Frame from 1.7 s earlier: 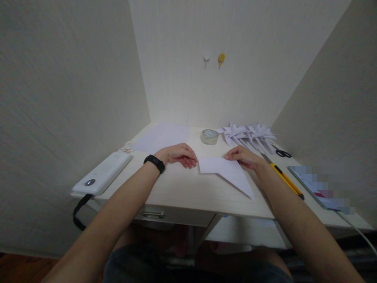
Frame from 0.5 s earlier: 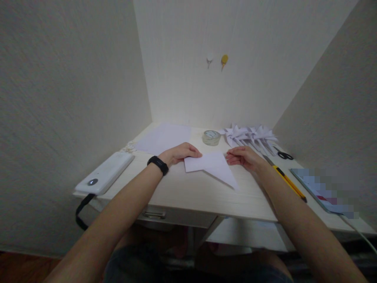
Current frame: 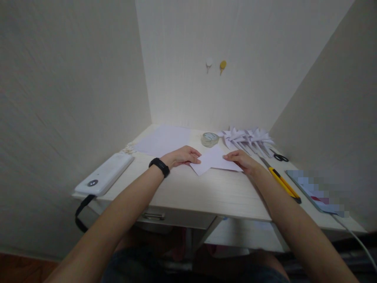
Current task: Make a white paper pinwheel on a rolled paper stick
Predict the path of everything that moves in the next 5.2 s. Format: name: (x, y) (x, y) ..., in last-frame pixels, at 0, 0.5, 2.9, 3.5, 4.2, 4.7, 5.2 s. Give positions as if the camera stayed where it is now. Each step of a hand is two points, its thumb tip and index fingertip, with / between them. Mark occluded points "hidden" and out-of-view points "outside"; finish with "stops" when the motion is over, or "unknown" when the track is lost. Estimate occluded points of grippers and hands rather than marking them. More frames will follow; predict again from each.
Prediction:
folded white paper sheet: (213, 160) (215, 158) (223, 183) (225, 183) (222, 181) (221, 178) (222, 177)
yellow utility knife: (283, 183) (283, 183) (283, 183) (276, 173) (249, 183) (248, 187) (245, 186)
left hand: (201, 164)/(202, 159) (198, 164)/(200, 159) (221, 179)/(218, 177) (222, 177)/(215, 177) (220, 173)/(215, 173) (218, 173)/(211, 169) (223, 180)/(225, 169)
right hand: (223, 158)/(225, 160) (225, 157)/(226, 158) (303, 280)/(273, 249) (272, 176)/(272, 174) (257, 187)/(247, 179) (253, 192)/(245, 179) (237, 187)/(234, 181)

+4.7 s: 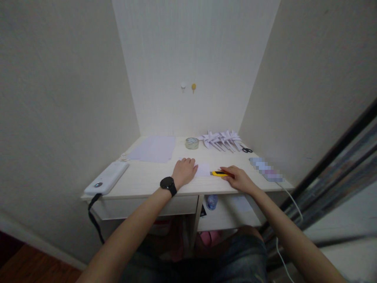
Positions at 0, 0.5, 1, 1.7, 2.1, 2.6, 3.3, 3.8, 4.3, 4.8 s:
left hand: (198, 166)/(194, 165) (202, 171)/(204, 164) (204, 174)/(204, 167) (205, 175)/(207, 170) (205, 175)/(208, 170) (204, 174)/(207, 169) (195, 172)/(196, 166) (198, 173)/(195, 165) stops
right hand: (225, 176)/(219, 169) (213, 175)/(211, 171) (214, 175)/(211, 173) (215, 176)/(212, 173) (213, 176)/(211, 174) (211, 177)/(206, 176) (211, 179)/(206, 178) (211, 179)/(205, 178) (211, 177)/(210, 173) (213, 178)/(210, 174)

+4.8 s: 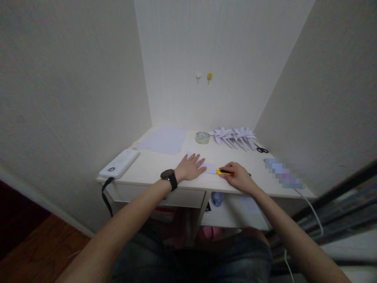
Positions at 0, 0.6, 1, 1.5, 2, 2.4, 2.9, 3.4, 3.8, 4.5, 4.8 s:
folded white paper sheet: (208, 167) (208, 168) (208, 168) (208, 168) (206, 167) (205, 167) (205, 149) (210, 160) (212, 161) (215, 162) (212, 164)
yellow utility knife: (226, 172) (225, 171) (224, 172) (225, 172) (241, 170) (241, 168) (241, 168) (252, 171) stops
right hand: (221, 174)/(218, 170) (221, 173)/(216, 169) (222, 173)/(216, 170) (224, 174)/(218, 171) (238, 172)/(234, 169) (238, 169)/(235, 166) (239, 169)/(236, 165) (214, 143)/(215, 145) (216, 141)/(218, 142) (221, 138)/(226, 140) (213, 142)/(216, 143)

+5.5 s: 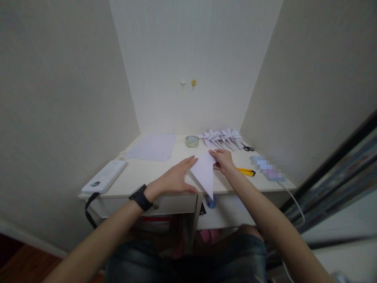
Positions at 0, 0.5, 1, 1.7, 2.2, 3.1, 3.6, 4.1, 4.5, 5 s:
folded white paper sheet: (205, 171) (201, 170) (199, 169) (188, 165) (187, 162) (205, 166) (202, 166) (201, 169) stops
yellow utility knife: (242, 171) (242, 171) (242, 171) (232, 169) (217, 166) (217, 166) (218, 168) (216, 171) stops
left hand: (197, 192)/(198, 159) (192, 176)/(197, 171) (190, 170)/(194, 169) (179, 168)/(180, 170) (179, 169)/(182, 168) (205, 181)/(210, 163) (204, 174)/(203, 165) stops
right hand: (208, 151)/(211, 153) (205, 157)/(206, 160) (206, 156)/(206, 159) (234, 171)/(232, 164) (217, 169)/(218, 167) (211, 171)/(206, 170) (220, 171)/(215, 167) (220, 173)/(215, 170) (214, 174)/(210, 171) (210, 174)/(208, 171)

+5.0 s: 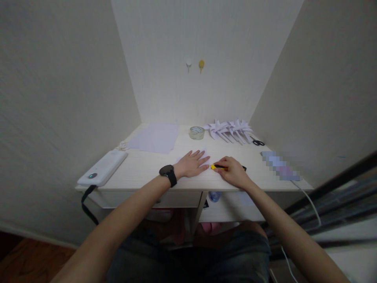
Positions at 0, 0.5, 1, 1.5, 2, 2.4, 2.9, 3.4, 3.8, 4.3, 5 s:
folded white paper sheet: (203, 164) (203, 163) (203, 161) (202, 163) (202, 163) (201, 163) (199, 160) (199, 160) (199, 158) (185, 143) (185, 148)
yellow utility knife: (221, 167) (221, 167) (221, 167) (219, 167) (218, 167) (219, 169) (245, 164) (244, 158) (242, 153) (244, 157) (244, 157)
right hand: (216, 169)/(213, 166) (216, 169)/(212, 166) (216, 169)/(212, 166) (216, 169)/(211, 166) (216, 169)/(211, 165) (219, 171)/(213, 168) (240, 162)/(241, 161) (239, 154)/(245, 157) (235, 149)/(239, 151) (204, 149)/(203, 148) (209, 172)/(206, 161)

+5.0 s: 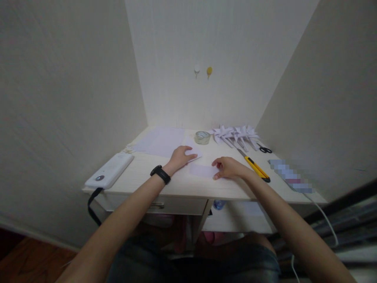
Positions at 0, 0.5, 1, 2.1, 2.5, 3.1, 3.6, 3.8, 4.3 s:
white paper strip: (203, 171) (212, 171) (213, 171) (201, 150) (208, 151) (205, 144) (204, 148) (202, 143) (204, 147)
left hand: (197, 155)/(192, 149) (194, 160)/(190, 154) (192, 162)/(189, 162) (196, 147)/(198, 143) (204, 154)/(204, 150) (202, 147)/(200, 146) (202, 147)/(200, 147) (201, 147)/(200, 147) (203, 152)/(203, 148)
right hand: (215, 178)/(212, 166) (228, 181)/(222, 170) (226, 179)/(220, 170) (213, 153)/(212, 149) (216, 150)/(216, 149) (211, 145)/(212, 145) (209, 148)/(210, 148) (209, 148)/(209, 144) (208, 151)/(207, 149)

